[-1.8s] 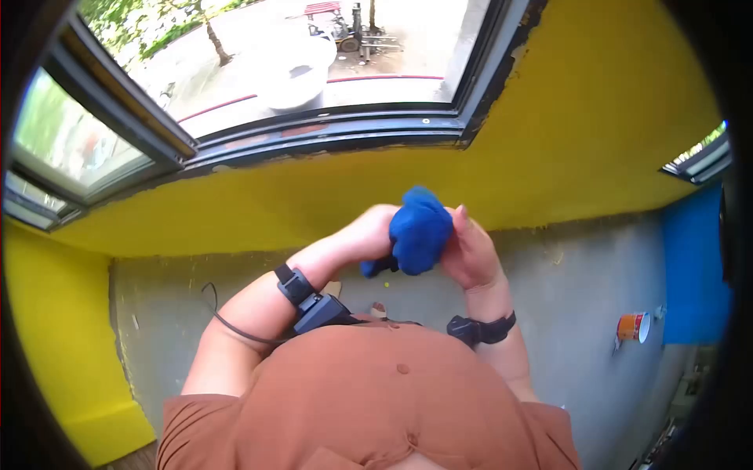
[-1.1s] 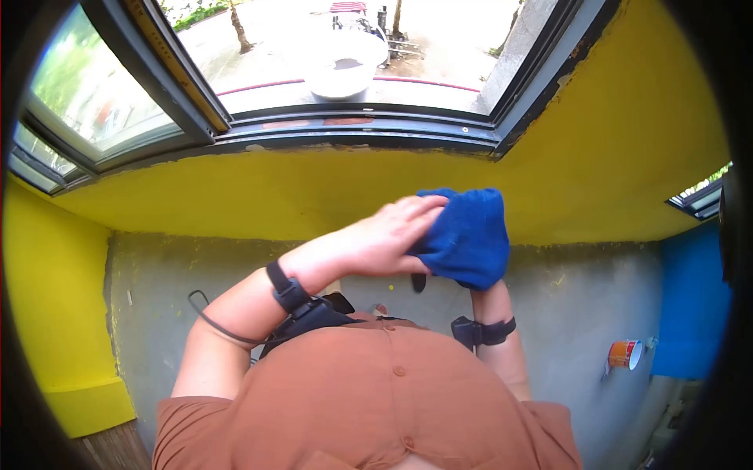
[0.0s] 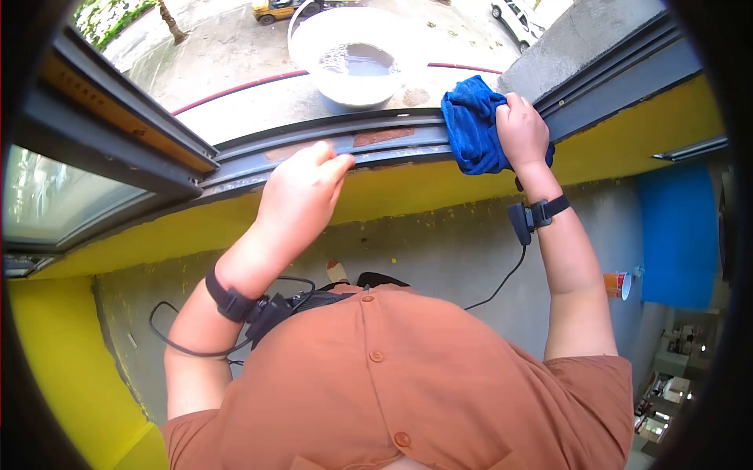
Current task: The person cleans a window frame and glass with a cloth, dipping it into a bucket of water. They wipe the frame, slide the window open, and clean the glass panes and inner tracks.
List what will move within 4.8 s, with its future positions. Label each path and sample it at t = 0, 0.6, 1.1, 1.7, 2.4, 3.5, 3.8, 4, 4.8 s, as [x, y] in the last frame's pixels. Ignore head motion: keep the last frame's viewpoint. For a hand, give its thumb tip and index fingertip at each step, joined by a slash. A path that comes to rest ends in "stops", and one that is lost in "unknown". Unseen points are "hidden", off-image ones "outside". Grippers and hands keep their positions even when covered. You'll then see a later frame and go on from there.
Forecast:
blue cleaning cloth: [475, 127] [474, 125] [475, 123] [475, 122] [476, 125] [481, 137] [544, 155] [567, 134] [399, 117]
white plastic bucket: [356, 61] [356, 61] [356, 61] [356, 61] [356, 61] [438, 55] stops
thin rusty metal strip: [384, 136] [384, 136] [396, 139] [282, 122] [279, 102] [272, 114] stops
left hand: [342, 172]/[349, 162] [362, 143]/[358, 141] [367, 138]/[358, 136] [274, 131]/[268, 127] [272, 125]/[273, 106] [403, 57]/[402, 57] [405, 55]/[404, 57] [423, 53]/[391, 60] [323, 84]/[319, 84]
right hand: [508, 105]/[507, 106] [508, 107]/[507, 106] [509, 107]/[507, 102] [509, 106]/[506, 99] [509, 107]/[507, 100] [487, 157]/[496, 134] [563, 153]/[567, 132] [571, 141]/[586, 116] [364, 154]/[364, 139]

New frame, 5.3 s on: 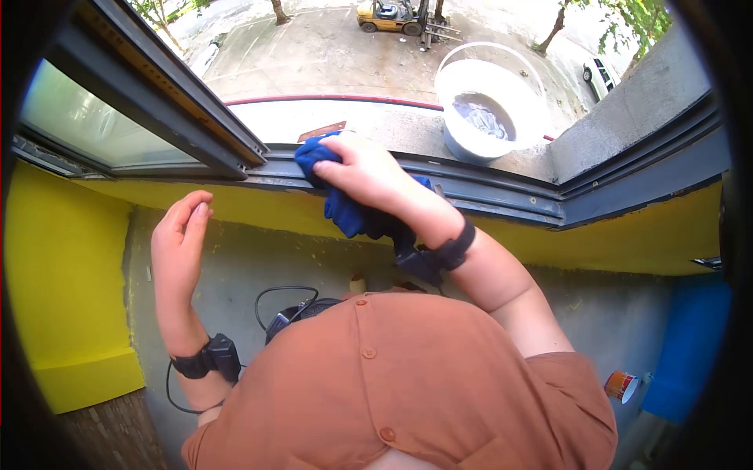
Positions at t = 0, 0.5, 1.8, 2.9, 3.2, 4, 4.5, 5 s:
blue cleaning cloth: [344, 194] [268, 156] [507, 231] [435, 179] [360, 173] [298, 187] [458, 216] [534, 242]
left hand: [201, 207]/[206, 199] [187, 254]/[192, 248] [243, 214]/[247, 210] [248, 212]/[252, 204] [226, 227]/[229, 220] [222, 249]/[224, 243] [286, 237]/[287, 228] [310, 247]/[311, 236]
right hand: [318, 169]/[319, 154] [271, 186]/[273, 157] [554, 230]/[541, 207] [428, 194]/[438, 182] [361, 188]/[362, 170] [311, 205]/[306, 189] [465, 232]/[466, 206] [544, 247]/[549, 222]

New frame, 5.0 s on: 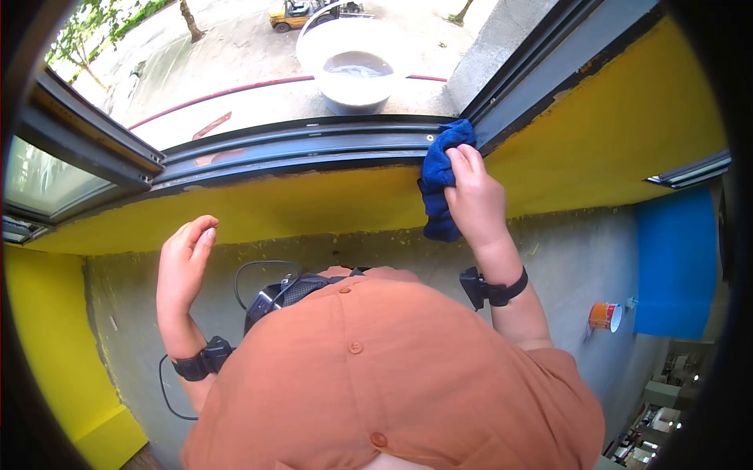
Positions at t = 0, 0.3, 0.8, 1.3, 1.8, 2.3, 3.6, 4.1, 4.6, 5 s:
blue cleaning cloth: [441, 176] [429, 186] [360, 178] [311, 188] [313, 165] [332, 149] [217, 132] [123, 146] hidden hidden
left hand: [209, 233]/[211, 224] [194, 243]/[193, 234] [178, 258]/[177, 249] [183, 252]/[183, 244] [185, 263]/[184, 256] [242, 312]/[231, 267] [143, 277]/[130, 255] [69, 118]/[79, 96] [81, 200]/[93, 187] [82, 312]/[90, 304]
right hand: [455, 180]/[451, 152] [467, 165]/[466, 133] [371, 150]/[357, 124] [309, 158]/[303, 137] [327, 120]/[317, 112] [351, 105]/[341, 92] [169, 74]/[178, 78] [155, 190]/[130, 110] unknown

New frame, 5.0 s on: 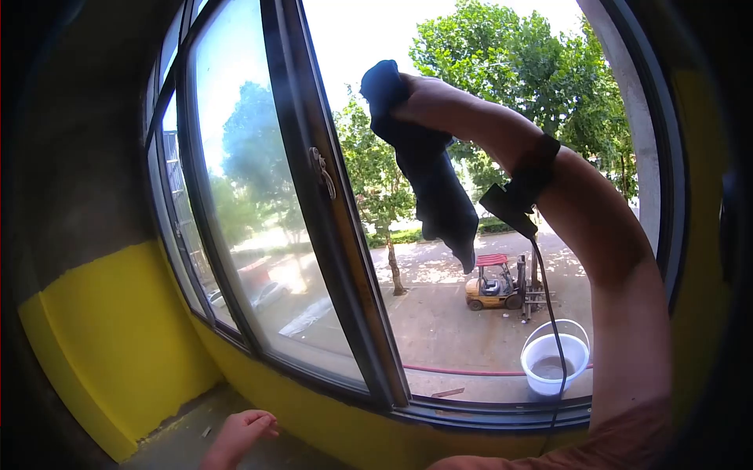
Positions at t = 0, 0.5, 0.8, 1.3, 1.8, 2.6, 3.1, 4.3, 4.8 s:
blue cleaning cloth: [420, 159] [357, 140] [383, 180] [368, 279] [400, 387] [415, 390] [378, 414] [354, 119] [284, 95]
left hand: [267, 419]/[274, 422] [255, 455]/[265, 458] [276, 445]/[284, 447] [298, 438]/[306, 441] unknown
right hand: [392, 117]/[382, 90] [293, 69]/[288, 46] [313, 110]/[307, 81] [368, 291]/[361, 262] [408, 405]/[398, 387] [429, 375]/[407, 372] [418, 405]/[415, 396] [290, 62]/[290, 37] [236, 83]/[233, 74]

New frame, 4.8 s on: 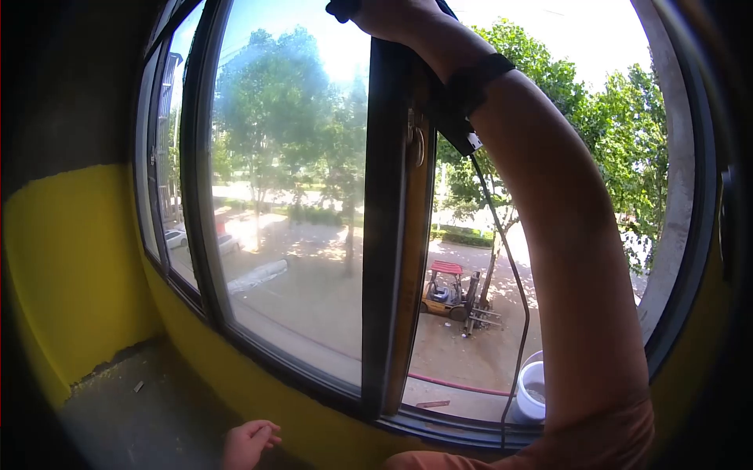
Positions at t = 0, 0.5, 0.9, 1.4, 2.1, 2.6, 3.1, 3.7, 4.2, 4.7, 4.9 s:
blue cleaning cloth: [394, 29] [355, 231] [359, 363] [357, 298] [383, 413] outside [328, 427] [399, 444] outside [373, 452] [377, 433]
left hand: [268, 429]/[276, 428] [274, 434]/[283, 433] [272, 443]/[282, 444] [278, 453]/[289, 453] outside outside [328, 417]/[322, 397] [391, 444]/[399, 419] [401, 469]/[404, 459] [363, 424]/[366, 420] [372, 410]/[366, 397]
right hand: outside [369, 270]/[349, 242] [375, 386]/[359, 378] [378, 300]/[355, 283] [365, 429]/[354, 423] outside/[326, 464] outside/[362, 466] [535, 439]/[532, 436] [575, 430]/[573, 425] [556, 422]/[554, 417] [557, 419]/[556, 415]

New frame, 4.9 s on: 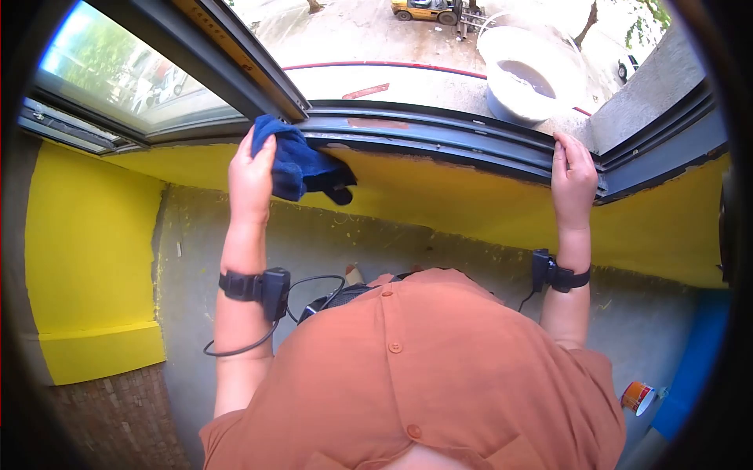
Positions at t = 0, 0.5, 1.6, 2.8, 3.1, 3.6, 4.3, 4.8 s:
blue cleaning cloth: [296, 162] [318, 168] [375, 168] [278, 231] [287, 207] [319, 169] [317, 175] [357, 173]
left hand: [272, 135]/[268, 120] [294, 143]/[295, 120] [364, 148]/[363, 126] [235, 215]/[235, 205] [220, 153]/[228, 157] [299, 147]/[289, 127] [292, 136]/[297, 121] [338, 127]/[338, 122]

